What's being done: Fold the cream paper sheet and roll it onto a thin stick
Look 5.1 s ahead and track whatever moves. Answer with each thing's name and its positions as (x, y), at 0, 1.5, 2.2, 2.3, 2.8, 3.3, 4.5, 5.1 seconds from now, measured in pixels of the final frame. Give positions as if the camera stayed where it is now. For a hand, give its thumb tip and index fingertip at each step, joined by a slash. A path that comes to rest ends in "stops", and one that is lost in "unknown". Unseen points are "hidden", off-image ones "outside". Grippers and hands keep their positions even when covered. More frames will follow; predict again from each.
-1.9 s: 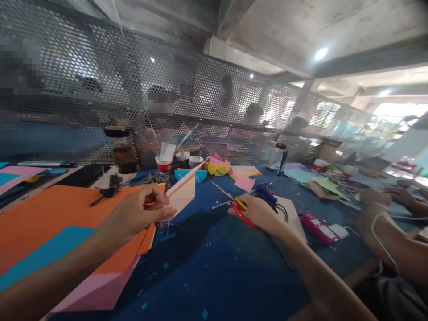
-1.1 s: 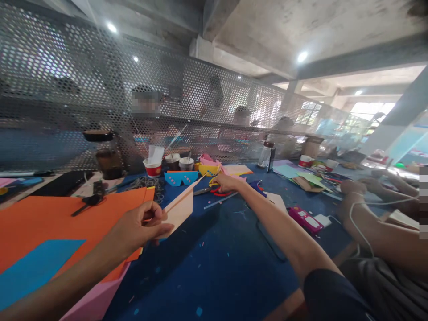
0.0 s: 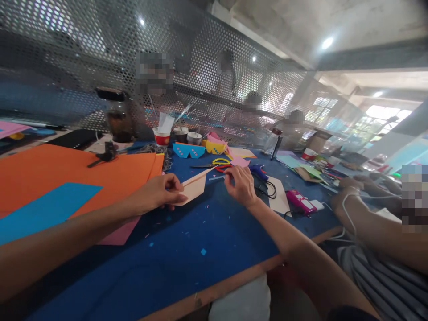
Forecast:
left hand: (190, 199)/(177, 190) (188, 193)/(176, 187) (187, 197)/(175, 189) (188, 197)/(176, 190) (188, 196)/(176, 193) (182, 194)/(177, 196) (185, 200)/(191, 203) (185, 203)/(191, 201)
right hand: (227, 175)/(223, 175) (194, 194)/(195, 195) (194, 193)/(196, 196) (195, 193)/(196, 196) (194, 193)/(196, 196) (194, 194)/(197, 197) (195, 197)/(197, 200) (197, 197)/(197, 200)

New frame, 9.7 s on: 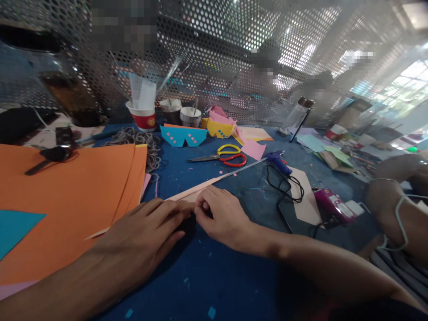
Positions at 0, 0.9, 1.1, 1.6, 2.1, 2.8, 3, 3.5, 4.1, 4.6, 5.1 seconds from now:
left hand: (182, 230)/(194, 216) (181, 230)/(192, 216) (182, 230)/(192, 217) (182, 230)/(192, 219) (179, 230)/(194, 217) (179, 226)/(190, 219) (179, 223)/(192, 215) (179, 223)/(193, 217) (177, 227)/(190, 216) (179, 222)/(189, 218) (177, 222)/(189, 218)
right hand: (199, 208)/(200, 211) (199, 207)/(199, 210) (199, 207)/(199, 210) (200, 207)/(199, 210) (207, 202)/(198, 204) (201, 217)/(196, 220) (204, 216)/(196, 218) (207, 214)/(196, 217) (207, 211)/(192, 211) (203, 214)/(191, 211) (205, 210)/(184, 206)

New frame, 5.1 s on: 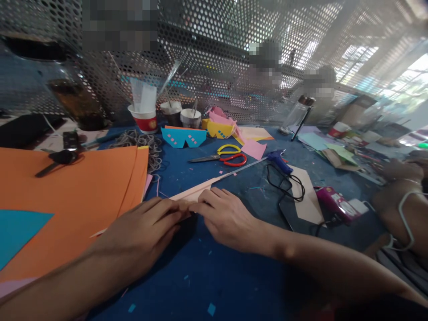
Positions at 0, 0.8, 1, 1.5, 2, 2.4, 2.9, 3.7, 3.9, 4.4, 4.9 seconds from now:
folded cream paper: (191, 198) (191, 198) (191, 199) (190, 200) (188, 202) (187, 209) stops
left hand: (178, 221)/(189, 217) (180, 220)/(186, 219) (182, 217)/(182, 220) (179, 215)/(183, 218) (179, 220)/(181, 223) (178, 224)/(184, 227) (178, 223)/(183, 229) (179, 226)/(182, 228) (181, 228)/(181, 229) (184, 225)/(183, 227) (185, 220)/(184, 224)
right hand: (205, 209)/(184, 206) (206, 203)/(199, 205) (206, 206)/(199, 209) (196, 213)/(195, 214) (199, 207)/(196, 207) (199, 217)/(194, 220) (199, 218)/(197, 220) (199, 219)/(200, 222) (198, 213)/(198, 217) (199, 214)/(196, 216) (197, 218)/(196, 219)

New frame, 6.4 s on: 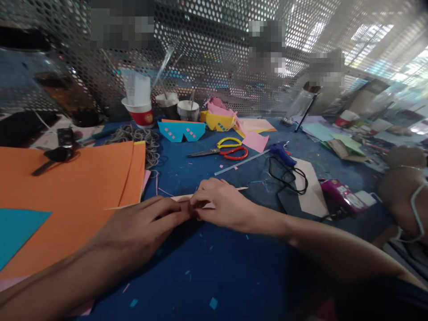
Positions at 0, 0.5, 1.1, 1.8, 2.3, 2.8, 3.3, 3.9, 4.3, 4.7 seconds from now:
left hand: (175, 219)/(190, 215) (178, 217)/(185, 218) stops

